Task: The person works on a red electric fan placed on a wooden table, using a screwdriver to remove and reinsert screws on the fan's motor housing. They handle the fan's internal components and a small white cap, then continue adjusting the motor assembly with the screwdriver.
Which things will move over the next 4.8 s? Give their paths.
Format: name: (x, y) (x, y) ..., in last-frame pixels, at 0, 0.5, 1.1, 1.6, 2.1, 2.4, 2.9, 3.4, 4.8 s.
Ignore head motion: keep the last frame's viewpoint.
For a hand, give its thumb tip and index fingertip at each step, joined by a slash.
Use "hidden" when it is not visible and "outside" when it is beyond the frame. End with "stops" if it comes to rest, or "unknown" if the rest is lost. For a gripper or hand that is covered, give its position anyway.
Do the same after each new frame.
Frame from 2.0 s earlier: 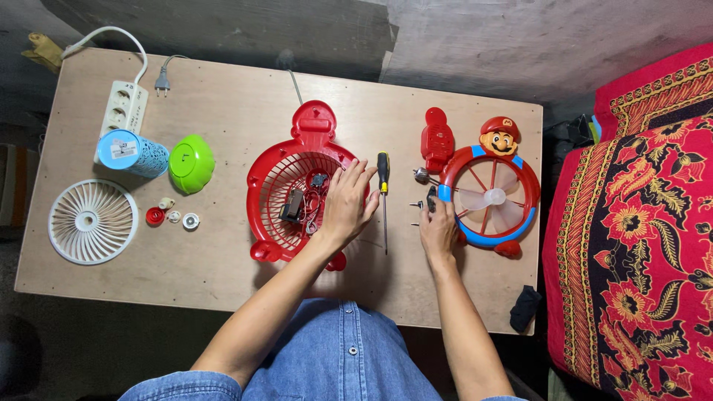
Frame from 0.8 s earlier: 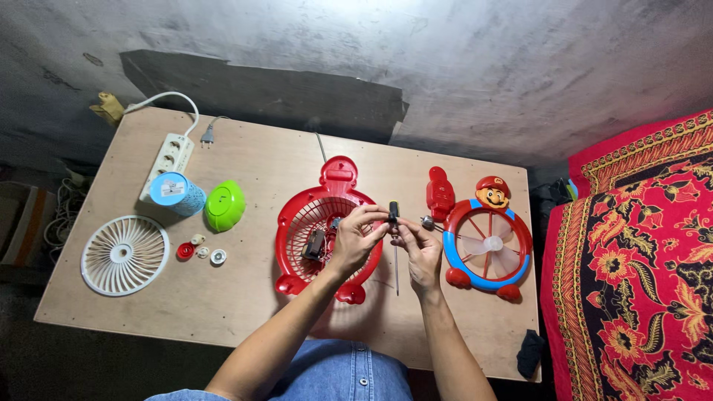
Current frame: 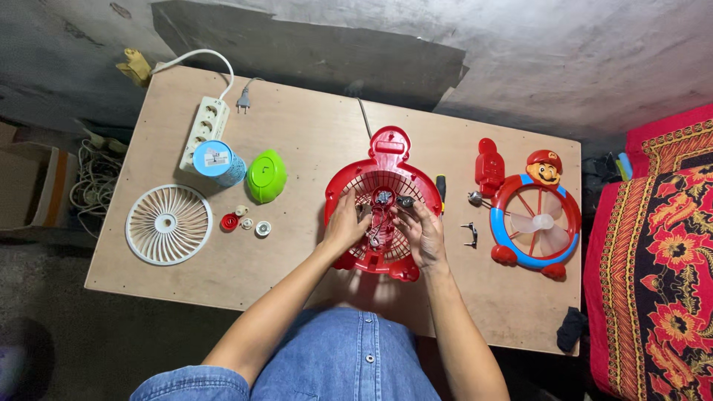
motor stator with yellow coil: (363, 214) (368, 213) (383, 200) (389, 203) (389, 204) (392, 205) (394, 207) (397, 208) (408, 210)
left hand: (371, 215)/(349, 187) (376, 223)/(358, 205) (392, 217)/(380, 176) (395, 227)/(388, 184) (394, 227)/(389, 185) (396, 228)/(394, 184) (396, 226)/(395, 180) (396, 231)/(400, 182) (398, 197)/(403, 194)
right hand: (419, 205)/(405, 201) (414, 207)/(403, 202) (429, 209)/(416, 192) (403, 216)/(406, 188) (399, 223)/(401, 195) (401, 221)/(405, 194) (404, 214)/(406, 194) (405, 220)/(411, 195) (427, 201)/(419, 195)

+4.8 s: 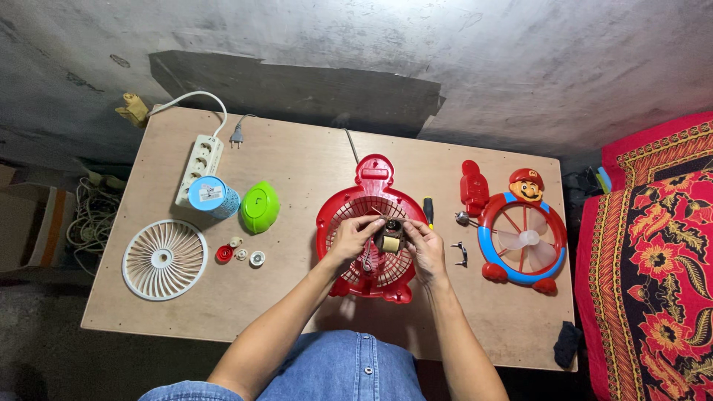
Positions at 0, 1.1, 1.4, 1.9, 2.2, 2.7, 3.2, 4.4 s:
metal rotor with shaft: (462, 218) (464, 215) (461, 215) (465, 210) (422, 221) (389, 229) (387, 227) (408, 236)
left hand: (380, 223)/(385, 219) (391, 227)/(395, 221) (393, 225)/(396, 217) (389, 225)/(392, 213) (390, 226)/(395, 212) (379, 232)/(385, 219) (372, 228)/(381, 219) (390, 236)/(394, 231)
right hand: (409, 225)/(401, 220) (458, 224)/(467, 212) (454, 226)/(461, 213) (455, 220)/(462, 211) (417, 232)/(421, 214) (392, 239)/(392, 221) (396, 232)/(397, 217) (463, 236)/(467, 230)

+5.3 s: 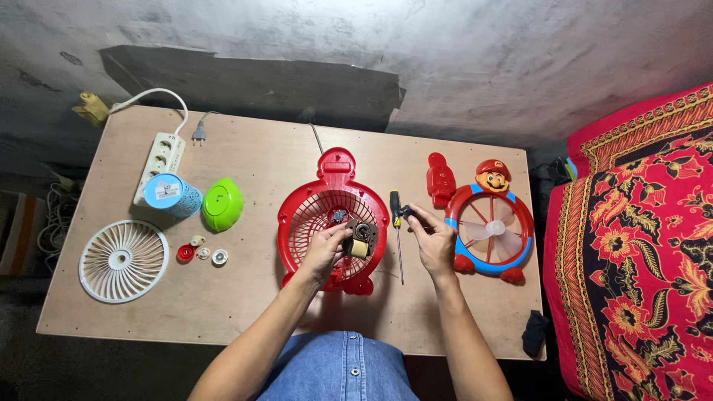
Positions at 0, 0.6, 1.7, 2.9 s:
motor stator with yellow coil: (360, 239) (349, 234) stops
black motor bracket with screws: (408, 213) (363, 221) (336, 222) (341, 226)
left hand: (348, 231)/(355, 225) (336, 227)/(345, 218) stops
right hand: (410, 220)/(412, 205) (372, 222)/(369, 206) (344, 230)/(344, 210) (347, 235)/(344, 214)

